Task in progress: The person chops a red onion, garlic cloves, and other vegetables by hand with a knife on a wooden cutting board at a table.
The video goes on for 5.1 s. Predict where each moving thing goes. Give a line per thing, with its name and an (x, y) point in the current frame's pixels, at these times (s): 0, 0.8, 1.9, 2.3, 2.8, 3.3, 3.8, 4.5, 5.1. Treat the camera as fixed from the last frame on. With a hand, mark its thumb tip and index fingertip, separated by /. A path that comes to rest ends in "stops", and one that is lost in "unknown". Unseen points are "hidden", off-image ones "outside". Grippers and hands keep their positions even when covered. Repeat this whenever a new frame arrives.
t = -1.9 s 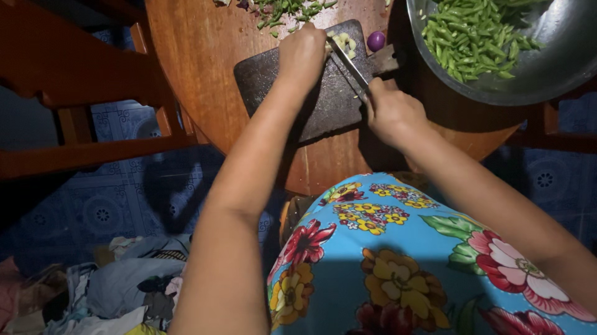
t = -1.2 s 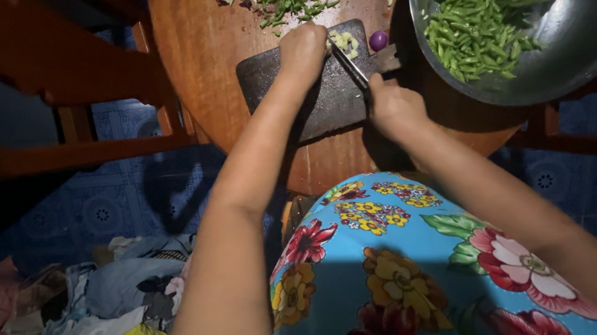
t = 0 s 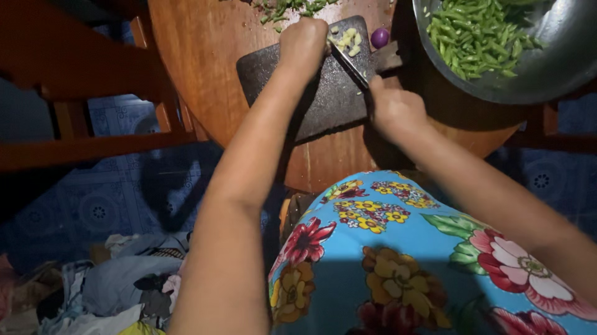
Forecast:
left hand: (322, 41)/(316, 38) (318, 42)/(314, 38) (316, 35)/(314, 30) (321, 36)/(317, 33) (315, 30)/(314, 28) (313, 48)/(306, 38) (320, 46)/(311, 37) (316, 38)/(314, 39) (311, 40)/(311, 40)
right hand: (380, 99)/(377, 86) (364, 97)/(373, 90) (368, 92)/(375, 86) (363, 94)/(372, 86) (360, 89)/(365, 91) (364, 93)/(371, 86) (366, 93)/(374, 88) (362, 97)/(368, 87) (364, 94)/(371, 84)

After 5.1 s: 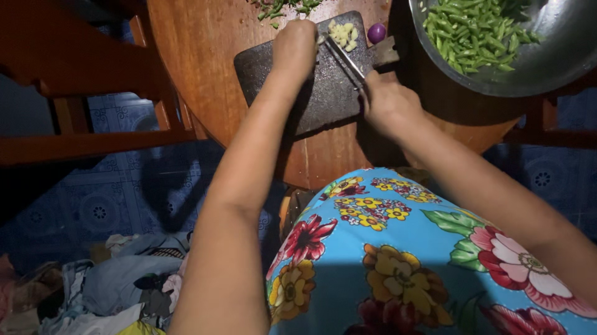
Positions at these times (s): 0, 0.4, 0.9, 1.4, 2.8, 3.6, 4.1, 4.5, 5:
kitchen knife with purple handle: (364, 82) (355, 85) (359, 88) (374, 78) (368, 83) (378, 77) (372, 79) (377, 79) (372, 77)
pale garlic pieces: (343, 34) (343, 34) (343, 34) (347, 36) (331, 45) (341, 47) (337, 53) stops
left hand: (310, 39)/(311, 38) (309, 38)/(310, 37) (309, 37)/(309, 36) (288, 21)/(296, 15) (305, 18)/(311, 11) (341, 35)/outside (331, 30)/(332, 27) (332, 33)/(332, 29) (332, 34)/(331, 32)
right hand: (364, 92)/(371, 83) (356, 93)/(363, 86) (359, 96)/(367, 90) (370, 89)/(379, 80) (364, 92)/(371, 81) (377, 89)/(386, 82) (373, 89)/(381, 85) (387, 97)/(391, 86) (373, 87)/(384, 83)

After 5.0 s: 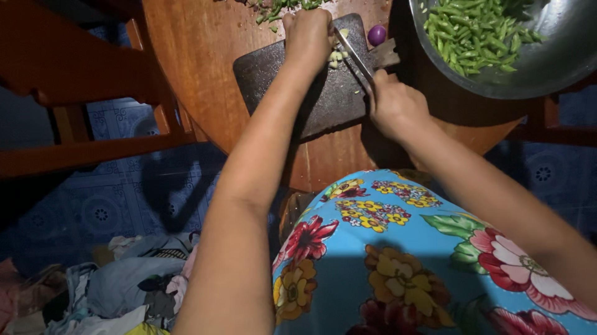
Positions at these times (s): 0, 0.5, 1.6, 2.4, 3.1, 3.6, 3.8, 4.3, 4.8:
kitchen knife with purple handle: (370, 79) (376, 85) (371, 86) (357, 86) (355, 85) (363, 93) (374, 82) (370, 79) (388, 77)
left hand: (331, 37)/(329, 35) (328, 36)/(328, 35) (329, 40)/(326, 38) (329, 40)/(324, 40) (327, 38)/(325, 37) (327, 42)/(324, 36) (327, 38)/(325, 31) (351, 38)/(345, 26) (330, 30)/(332, 24)
right hand: (372, 89)/(382, 85) (378, 93)/(388, 91) (370, 93)/(380, 91) (357, 94)/(365, 94) (353, 91)/(359, 90) (361, 98)/(367, 102) (367, 82)/(365, 90) (362, 73)/(361, 85) (381, 85)/(388, 79)

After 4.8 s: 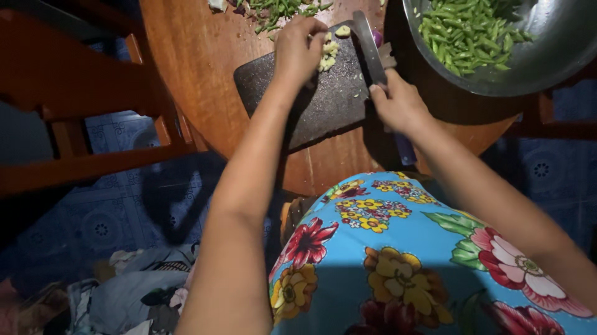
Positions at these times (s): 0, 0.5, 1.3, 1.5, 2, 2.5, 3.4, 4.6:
kitchen knife with purple handle: (379, 80) (366, 90) (367, 86) (363, 91) (362, 94) (383, 64) (387, 82) (364, 89)
small red onion: (377, 39) (377, 39) (377, 39) (377, 39) (377, 39) (368, 42) (352, 46) (334, 44)
left hand: (321, 35)/(323, 30) (319, 42)/(331, 35) (280, 27)/(298, 18) (283, 41)/(301, 32) (326, 30)/(326, 18) (385, 29)/(384, 9) (352, 55)/(345, 36) (337, 53)/(329, 40)
right hand: (373, 88)/(379, 82) (362, 98)/(368, 98) (363, 96)/(368, 88) (356, 100)/(360, 93) (353, 103)/(353, 99) (371, 77)/(380, 56) (380, 92)/(389, 68) (371, 106)/(375, 93)

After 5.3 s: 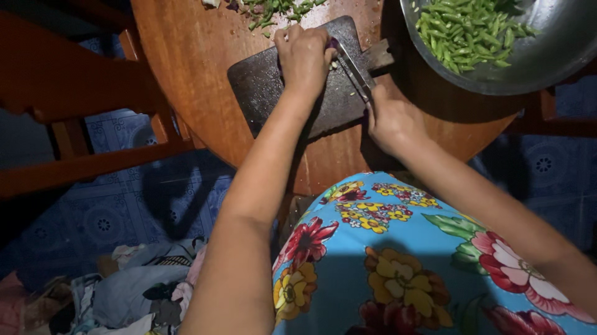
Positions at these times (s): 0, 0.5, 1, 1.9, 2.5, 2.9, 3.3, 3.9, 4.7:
right hand: (371, 107)/(379, 98) (378, 110)/(380, 93) (372, 106)/(382, 97) (374, 103)/(384, 95) (378, 106)/(380, 95) (375, 105)/(384, 96) (368, 98)/(372, 90) (376, 101)/(379, 89) (359, 93)/(370, 88)

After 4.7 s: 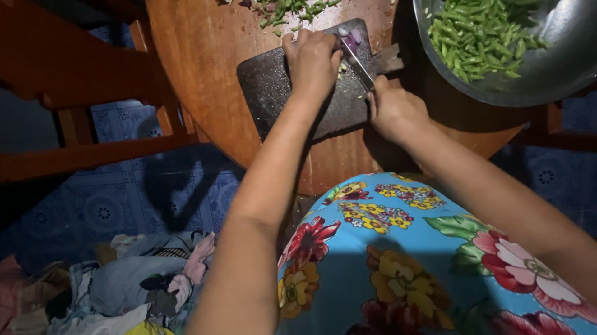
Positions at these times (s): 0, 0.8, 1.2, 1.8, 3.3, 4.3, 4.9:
kitchen knife with purple handle: (371, 88) (374, 91) (366, 88) (383, 95) (408, 29) (444, 49) hidden
small red onion: (347, 41) (347, 40) (348, 41) (353, 40) (380, 37) hidden hidden
pile of green vegetable trimmings: (294, 8) (294, 8) (294, 8) (294, 8) outside outside outside
left hand: (341, 54)/(336, 48) (338, 51)/(335, 47) (336, 51)/(335, 47) (342, 46)/(339, 36) (346, 5)/(340, 6) outside outside
right hand: (369, 95)/(380, 89) (374, 98)/(381, 96) (365, 95)/(374, 92) (378, 103)/(380, 104) (375, 40)/(378, 26) outside outside

